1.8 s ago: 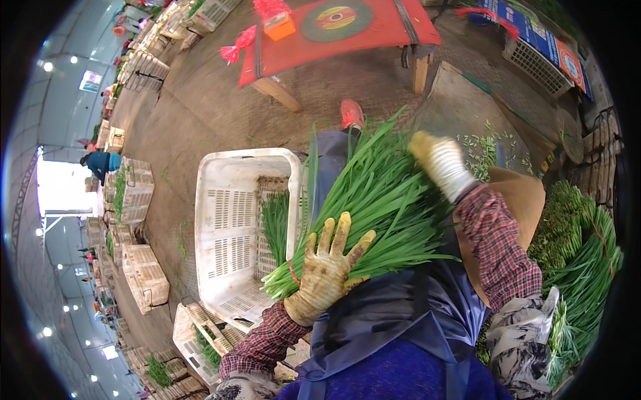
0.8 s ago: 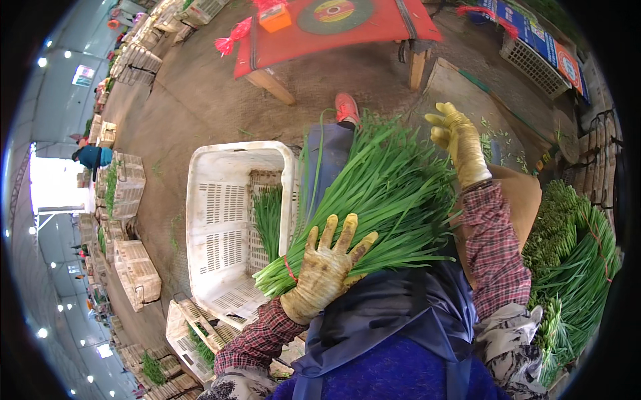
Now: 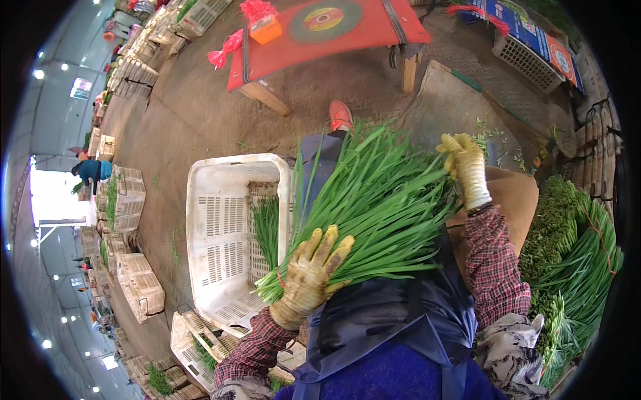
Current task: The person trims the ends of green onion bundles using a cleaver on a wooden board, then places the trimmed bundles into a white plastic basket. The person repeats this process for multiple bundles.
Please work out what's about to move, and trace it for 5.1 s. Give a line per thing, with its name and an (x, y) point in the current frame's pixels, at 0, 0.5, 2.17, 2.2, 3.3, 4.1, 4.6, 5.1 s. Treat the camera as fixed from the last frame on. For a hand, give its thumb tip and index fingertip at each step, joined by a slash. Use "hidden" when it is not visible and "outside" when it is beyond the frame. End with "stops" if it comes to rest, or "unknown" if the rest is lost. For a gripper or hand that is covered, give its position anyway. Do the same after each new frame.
green onion bundle tied with red band: (359, 212) (359, 230) (313, 193) (313, 190) (323, 188) (323, 197) (328, 195) (336, 201)
left hand: (345, 284)/(352, 242) (332, 291)/(356, 273) (283, 231)/(281, 210) (280, 228)/(279, 207) (290, 228)/(288, 212) (282, 245)/(251, 197) (295, 195)/(281, 185) (313, 203)/(286, 184)
right hand: (446, 135)/(445, 146) (384, 256)/(374, 210) (479, 121)/(476, 128) (483, 124)/(480, 133) (344, 229)/(322, 211) (366, 221)/(342, 197) (367, 233)/(347, 202) (348, 168)/(347, 155)

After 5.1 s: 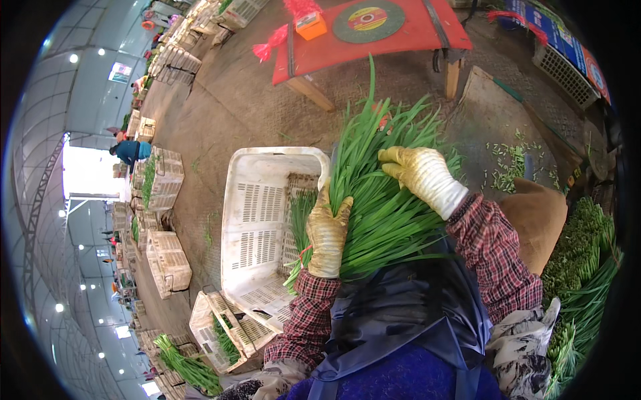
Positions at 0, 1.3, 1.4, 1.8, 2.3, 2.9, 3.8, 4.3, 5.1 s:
green onion bundle tied with red band: (373, 200) (360, 184) (331, 181) (328, 179) (332, 180) (328, 179) (262, 197) (326, 243) hidden
left hand: (351, 200)/(326, 179) (332, 234)/(316, 189) (302, 219)/(310, 206) (305, 212)/(311, 200) (306, 214)/(318, 200) (297, 214)/(306, 201) (262, 218)/(248, 207) (315, 262)/(299, 252) (346, 111)/(357, 78)
right hand: (388, 169)/(387, 157) (486, 141)/(493, 122) (468, 148)/(471, 126) (457, 163)/(455, 161) (361, 187)/(361, 192) (430, 141)/(430, 142) (535, 165)/(532, 159) (493, 157)/(487, 147) unknown

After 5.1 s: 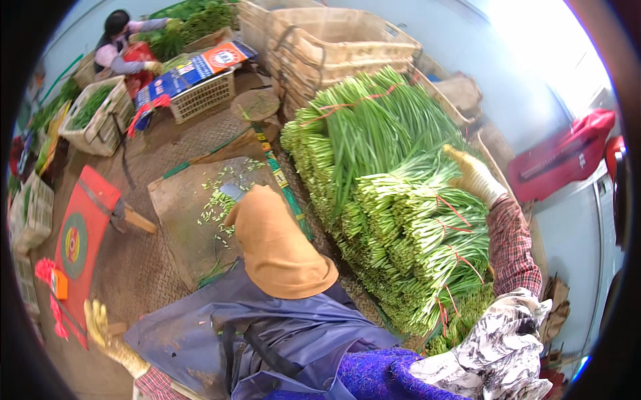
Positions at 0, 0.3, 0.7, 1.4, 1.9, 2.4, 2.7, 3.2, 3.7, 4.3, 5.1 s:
green onion bundle tied with red band: (421, 180) (423, 183) (397, 130) (163, 237) (194, 238) (193, 246) (193, 251) (185, 239) (186, 257) (163, 256) (118, 294)
steel cleaver: (232, 191) (232, 191) (232, 191) (241, 199) (248, 204) (236, 224) (241, 229) (235, 217) (224, 200) stops
left hand: (100, 332)/(88, 306) (187, 228)/(186, 215) (229, 219)/(195, 160) (175, 235)/(165, 215) (223, 236)/(209, 212) (227, 228)/(212, 214) (229, 230)/(217, 216) (210, 236)/(193, 219) (228, 261)/(233, 260) (168, 266)/(171, 250) (133, 291)/(113, 287)
right hand: (449, 180)/(447, 149) (426, 216)/(406, 180) (404, 137)/(392, 91) (256, 206)/(257, 189) (256, 215)/(260, 213) (254, 225)/(251, 229) (243, 230)/(246, 229) (248, 223)/(248, 217) (220, 232)/(197, 221) (173, 226)/(184, 249) (169, 288)/(162, 282)

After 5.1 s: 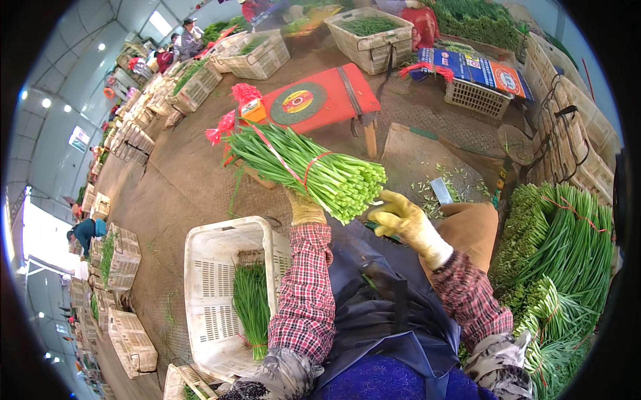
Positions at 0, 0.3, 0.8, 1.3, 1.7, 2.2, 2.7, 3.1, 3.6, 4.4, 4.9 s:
green onion bundle tied with red band: (306, 168) (297, 180) (255, 178) (322, 213) (312, 219) (362, 257) (341, 250) (307, 249) stops
left hand: (323, 179)/(309, 160) (311, 194)/(297, 177) (237, 181)/(249, 173) (285, 231)/(282, 220) (275, 231)/(276, 222) (262, 272)/(279, 255) (287, 269)/(290, 256) (272, 267)/(280, 263) (272, 264)/(280, 262) stops
right hand: (383, 210)/(376, 200) (417, 203)/(411, 210) (368, 185)/(363, 183) (375, 242)/(372, 232) (380, 249)/(372, 238) (387, 219)/(377, 214) (401, 179)/(393, 176) (383, 219)/(375, 223) (360, 246)/(361, 250) (350, 256)/(353, 232) (351, 252)/(352, 233)

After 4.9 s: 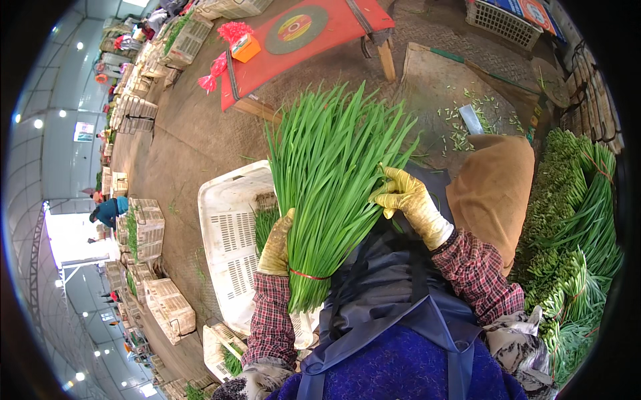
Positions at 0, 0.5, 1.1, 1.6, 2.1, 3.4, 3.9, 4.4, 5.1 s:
green onion bundle tied with red band: (329, 195) (335, 193) (350, 187) (344, 192) (340, 202) (336, 205) stops
left hand: (289, 211)/(303, 209) (296, 212)/(306, 204) (307, 223)/(315, 214) (294, 223)/(303, 213) stops
right hand: (378, 197)/(379, 172) (478, 131)/(447, 120) (436, 156)/(430, 159) (385, 236)/(380, 199) (361, 245)/(369, 208) (358, 215)/(365, 196) (375, 200)/(376, 168) (362, 190)/(362, 174) (356, 190)/(357, 179)

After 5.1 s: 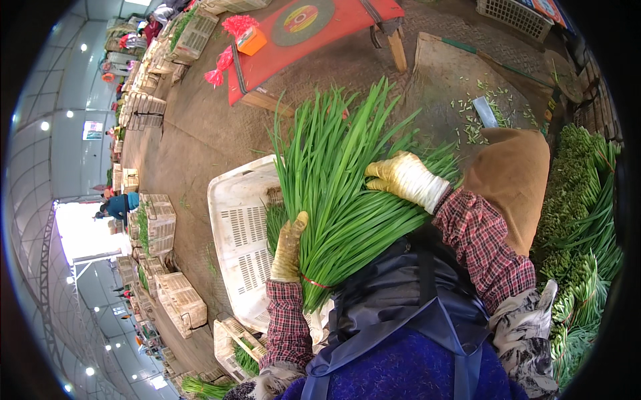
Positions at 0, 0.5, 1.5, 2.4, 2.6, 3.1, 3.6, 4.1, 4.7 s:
green onion bundle tied with red band: (346, 198) (349, 196) (377, 209) (372, 210) (371, 210) (369, 210) (370, 211) (370, 212) (365, 207)
left hand: (303, 217)/(311, 209) (302, 218)/(305, 209) (360, 278)/(342, 219) (360, 275)/(370, 235) (361, 275)/(371, 234) (360, 274)/(370, 233) (362, 273)/(373, 234) (363, 275)/(375, 235) (358, 256)/(329, 199)
right hand: (370, 185)/(370, 174) (377, 171)/(380, 174) (427, 197)/(418, 191) (396, 215)/(398, 202) (395, 207)/(396, 198) (423, 203)/(417, 200) (400, 199)/(400, 205) (393, 143)/(392, 130) (482, 106)/(472, 104)

